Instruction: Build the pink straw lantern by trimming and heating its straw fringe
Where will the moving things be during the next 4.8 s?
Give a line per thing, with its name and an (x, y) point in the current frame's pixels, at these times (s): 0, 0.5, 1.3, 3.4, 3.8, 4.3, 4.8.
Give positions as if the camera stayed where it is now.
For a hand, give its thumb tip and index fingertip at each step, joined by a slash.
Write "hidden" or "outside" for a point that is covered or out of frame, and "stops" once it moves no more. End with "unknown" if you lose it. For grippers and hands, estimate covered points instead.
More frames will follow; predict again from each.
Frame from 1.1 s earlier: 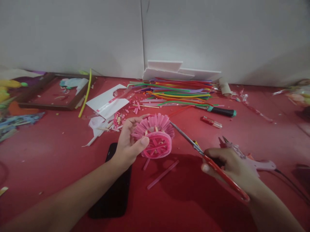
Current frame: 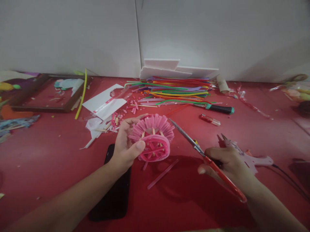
pink straw lantern: (152, 138) (152, 137) (152, 138) (152, 127) stops
scissors with red and yellow handles: (203, 155) (205, 149) (204, 153) (214, 147) (207, 152) (203, 150) (203, 151)
left hand: (143, 142)/(139, 123) (139, 137)/(139, 122) (142, 140)/(141, 124) (138, 136)/(151, 124) (146, 136)/(147, 125) (145, 132)/(139, 120) (147, 133)/(137, 121)
right hand: (194, 165)/(217, 170) (197, 162)/(216, 166) (195, 165)/(218, 168) (206, 155)/(210, 166) (199, 163)/(208, 165) (193, 160)/(210, 166) (196, 162)/(210, 168)

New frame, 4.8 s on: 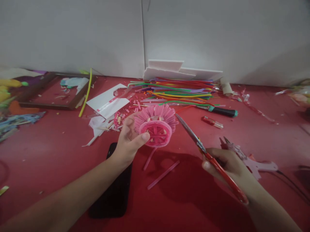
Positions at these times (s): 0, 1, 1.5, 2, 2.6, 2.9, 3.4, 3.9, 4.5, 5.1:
left hand: (149, 132)/(139, 121) (147, 134)/(141, 122) (144, 134)/(140, 123) (142, 132)/(139, 123) (145, 133)/(143, 123) (145, 132)/(143, 123) (144, 133)/(143, 122) (140, 133)/(137, 124) (143, 132)/(143, 119) (144, 133)/(148, 120)

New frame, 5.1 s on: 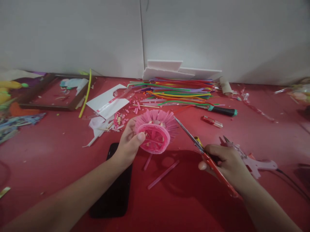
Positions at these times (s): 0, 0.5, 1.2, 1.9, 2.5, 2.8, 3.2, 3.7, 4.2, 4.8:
left hand: (144, 133)/(147, 120) (144, 132)/(148, 122) (150, 140)/(152, 120) (146, 137)/(143, 118) (151, 140)/(144, 118) (149, 139)/(143, 118) (148, 138)/(143, 118) (150, 138)/(144, 118) (148, 136)/(143, 118) (147, 138)/(140, 116)

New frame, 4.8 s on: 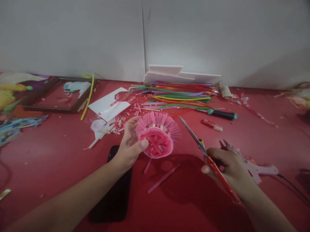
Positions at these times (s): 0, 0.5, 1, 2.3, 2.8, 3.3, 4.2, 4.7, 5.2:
pink straw lantern: (157, 135) (156, 134) (156, 134) (158, 138) (158, 137) (164, 144) (179, 161) (177, 163) (166, 144)
scissors with red and yellow handles: (206, 155) (206, 157) (207, 152) (203, 143) (201, 143) (200, 144) (198, 142) stops
left hand: (148, 141)/(141, 119) (148, 141)/(140, 120) (152, 143)/(142, 117) (156, 146)/(145, 120) (159, 152)/(146, 122) (170, 169)/(164, 144) (172, 177)/(176, 178) (173, 189)/(170, 149) (152, 141)/(157, 130)
right hand: (198, 165)/(215, 170) (196, 166)/(214, 170) (197, 158)/(213, 167) (196, 149)/(212, 162) (196, 148)/(210, 159) (201, 153)/(207, 152) (202, 177)/(197, 175) (201, 181)/(206, 157) (187, 170)/(193, 150)

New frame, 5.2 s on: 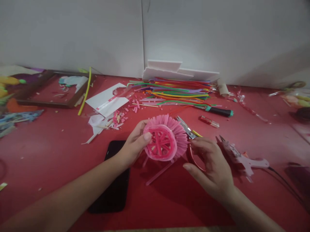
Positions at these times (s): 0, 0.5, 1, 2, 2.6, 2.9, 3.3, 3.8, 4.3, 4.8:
pink straw lantern: (164, 139) (170, 148) (178, 137) (182, 147) (180, 147) (180, 162) (175, 159) (147, 113) (150, 117) (151, 120)
scissors with red and yellow handles: (195, 136) (195, 136) (195, 136) (195, 136) (195, 136) (195, 136) (195, 136) (197, 139) (206, 138) (200, 144)
left hand: (151, 135)/(155, 125) (146, 131)/(171, 144) (168, 160)/(167, 131) (167, 161)/(171, 136) (154, 139)/(168, 135) (151, 151)/(172, 137) (158, 160)/(172, 138) (141, 120)/(144, 111) (147, 133)/(149, 118) (144, 138)/(146, 123)
right hand: (184, 163)/(190, 144) (181, 160)/(179, 141) (184, 159)/(178, 150) (187, 151)/(184, 144) (188, 149)/(186, 142) (191, 150)/(186, 147) (195, 146)/(189, 138) (204, 154)/(203, 149) (202, 146)/(203, 139) (193, 153)/(197, 153)

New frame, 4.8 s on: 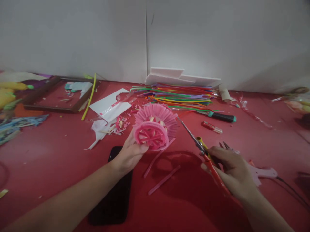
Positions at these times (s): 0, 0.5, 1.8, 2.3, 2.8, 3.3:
pink straw lantern: (155, 127) (155, 129) (158, 126) (157, 125) (155, 126) (168, 137)
scissors with red and yellow handles: (204, 152) (204, 153) (210, 150) (209, 149) (203, 145) (201, 142)
left hand: (148, 145)/(150, 130) (149, 148)/(142, 140) (147, 142)/(150, 126) (143, 139)/(149, 124) (132, 130)/(147, 126) (149, 124)/(163, 134)
right hand: (197, 161)/(201, 161) (197, 162)/(203, 163) (205, 156)/(210, 163) (202, 157)/(207, 162) (201, 152)/(204, 158) (202, 149)/(201, 142)

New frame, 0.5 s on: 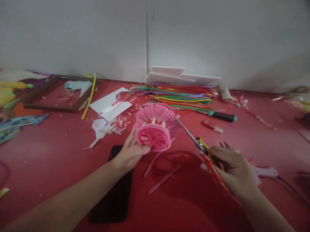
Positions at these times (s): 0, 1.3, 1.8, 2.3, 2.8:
pink straw lantern: (155, 128) (158, 125) (158, 124) (155, 125) (168, 136)
scissors with red and yellow handles: (204, 152) (210, 149) (209, 148) (203, 144) (201, 141)
left hand: (149, 147)/(142, 139) (148, 141)/(150, 125) (143, 138)/(150, 123) (132, 129)/(148, 125) (149, 123)/(163, 133)
right hand: (197, 161)/(204, 162) (205, 156)/(211, 162) (203, 156)/(207, 161) (201, 152)/(204, 157) (202, 148)/(201, 141)

